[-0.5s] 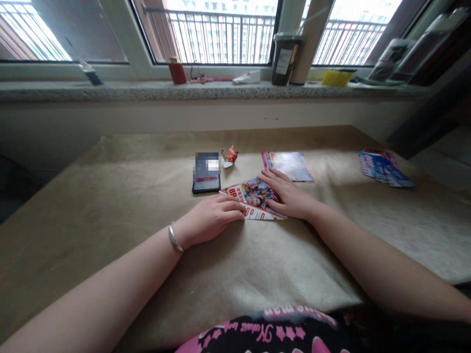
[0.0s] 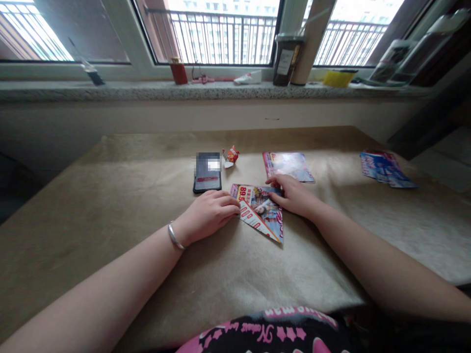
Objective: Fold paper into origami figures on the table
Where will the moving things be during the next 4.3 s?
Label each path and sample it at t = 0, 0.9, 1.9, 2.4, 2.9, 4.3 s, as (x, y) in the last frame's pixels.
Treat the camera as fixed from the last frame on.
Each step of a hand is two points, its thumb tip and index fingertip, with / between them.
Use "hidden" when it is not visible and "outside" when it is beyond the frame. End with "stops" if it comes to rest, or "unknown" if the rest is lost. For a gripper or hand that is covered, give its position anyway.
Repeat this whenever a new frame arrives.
colorful printed origami paper: (261, 208) (254, 186) (252, 183) (251, 188) (257, 192) (262, 191)
left hand: (237, 214)/(240, 215) (236, 216)/(244, 202) (234, 213)/(244, 198) (233, 214)/(242, 199) (238, 226)/(251, 206) (246, 234)/(252, 205)
right hand: (273, 194)/(267, 186) (273, 184)/(264, 182) (273, 204)/(258, 189) (268, 201)/(262, 203) (280, 202)/(274, 207) (271, 191)/(271, 192)

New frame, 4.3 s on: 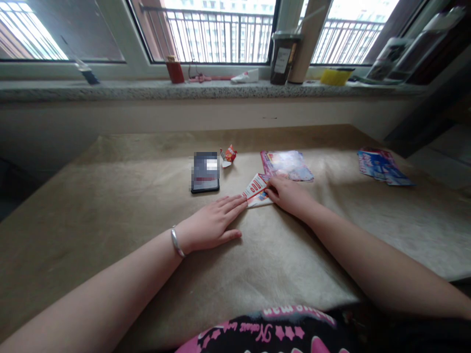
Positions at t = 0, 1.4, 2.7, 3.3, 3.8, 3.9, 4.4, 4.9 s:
left hand: (243, 235)/(248, 205) (242, 228)/(250, 208) (241, 217)/(247, 210) (236, 214)/(246, 213) (232, 213)/(240, 215) (233, 212)/(243, 213) (241, 219)/(250, 209) (244, 218)/(249, 212)
right hand: (268, 191)/(268, 191) (254, 199)/(256, 200) (253, 198)/(256, 198) (253, 199)/(257, 198) (253, 200)/(257, 199) (253, 200)/(257, 199) (253, 199)/(256, 198) (252, 198)/(251, 200)

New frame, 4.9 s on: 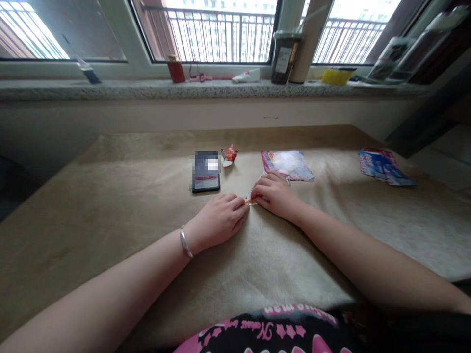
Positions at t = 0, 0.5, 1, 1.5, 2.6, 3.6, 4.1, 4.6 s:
left hand: (246, 217)/(250, 211) (245, 217)/(249, 209) (239, 216)/(247, 210) (236, 215)/(245, 209) (242, 217)/(251, 209) (237, 216)/(239, 212) (241, 217)/(251, 206) (240, 217)/(250, 207)
right hand: (253, 198)/(253, 199) (257, 204)/(249, 208) (257, 204)/(250, 207) (257, 204)/(250, 207) (266, 203)/(263, 208) (256, 207)/(253, 210) (261, 204)/(257, 208) (270, 204)/(267, 209)

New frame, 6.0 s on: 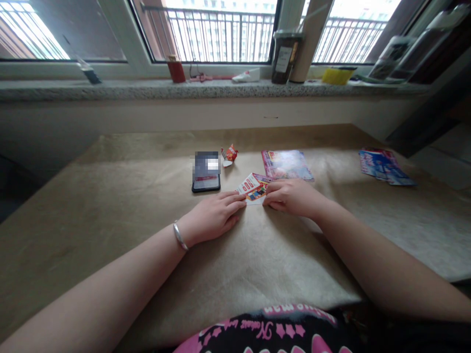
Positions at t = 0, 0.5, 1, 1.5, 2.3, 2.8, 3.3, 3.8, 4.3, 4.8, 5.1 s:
colorful printed origami paper: (256, 189) (257, 189) (258, 190) (258, 190) (258, 190) (254, 193) (249, 202) (249, 201) (250, 201) (252, 204) (255, 207)
left hand: (239, 216)/(247, 205) (239, 216)/(247, 205) (240, 217)/(248, 205) (239, 217)/(249, 205) (238, 215)/(246, 206) (240, 214)/(243, 211) (241, 222)/(251, 218) (245, 220)/(246, 197) (245, 219)/(247, 197) (243, 218)/(247, 198) (244, 215)/(248, 204)
right hand: (270, 202)/(266, 206) (275, 201)/(270, 207) (283, 201)/(278, 207) (278, 198)/(272, 201) (282, 203)/(278, 209) (268, 205)/(264, 199) (265, 194)/(258, 191) (257, 201)/(254, 184) (264, 185)/(263, 190) (265, 203)/(265, 201) (262, 208)/(254, 201)

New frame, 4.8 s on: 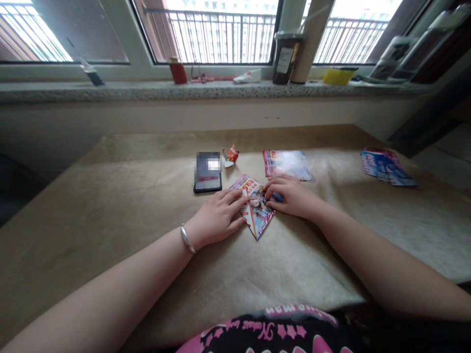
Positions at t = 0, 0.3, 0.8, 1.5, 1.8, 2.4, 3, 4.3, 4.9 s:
colorful printed origami paper: (255, 204) (257, 207) (258, 209) (258, 201) (257, 201) (258, 201) (257, 195) (253, 187) (252, 188)
left hand: (246, 218)/(250, 199) (247, 215)/(251, 204) (246, 217)/(251, 196) (237, 206)/(247, 197) (240, 208)/(243, 205) (238, 208)/(242, 205) (236, 206)/(240, 206) (233, 200)/(237, 200) (229, 200)/(230, 200)
right hand: (268, 203)/(268, 201) (265, 208)/(257, 201) (262, 207)/(251, 195) (266, 199)/(260, 191) (268, 200)/(265, 195) (279, 201)/(274, 202) (288, 203)/(270, 199) (269, 192)/(267, 181) (281, 191)/(271, 184)

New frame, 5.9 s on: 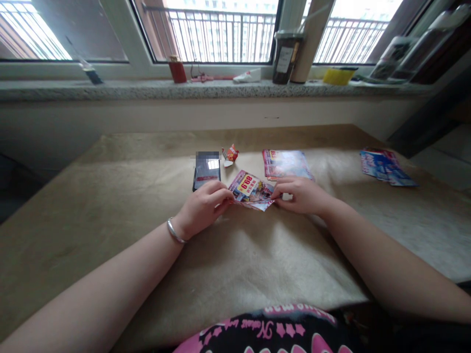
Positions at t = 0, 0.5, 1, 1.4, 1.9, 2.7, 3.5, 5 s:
colorful printed origami paper: (252, 190) (252, 196) (251, 195) (251, 195) (246, 195) (242, 187) (242, 189) (240, 191)
left hand: (231, 200)/(234, 202) (231, 205)/(234, 208) (236, 214)/(241, 212) (236, 215)/(236, 216) (234, 218)/(243, 210) (247, 214)/(239, 216) (237, 203)/(230, 207) (231, 199)/(227, 199)
right hand: (278, 200)/(274, 203) (277, 208)/(267, 206) (272, 208)/(263, 208) (274, 208)/(270, 211) (266, 210)/(258, 211) (258, 205)/(256, 207) (260, 204)/(254, 204) (258, 201)/(250, 201)

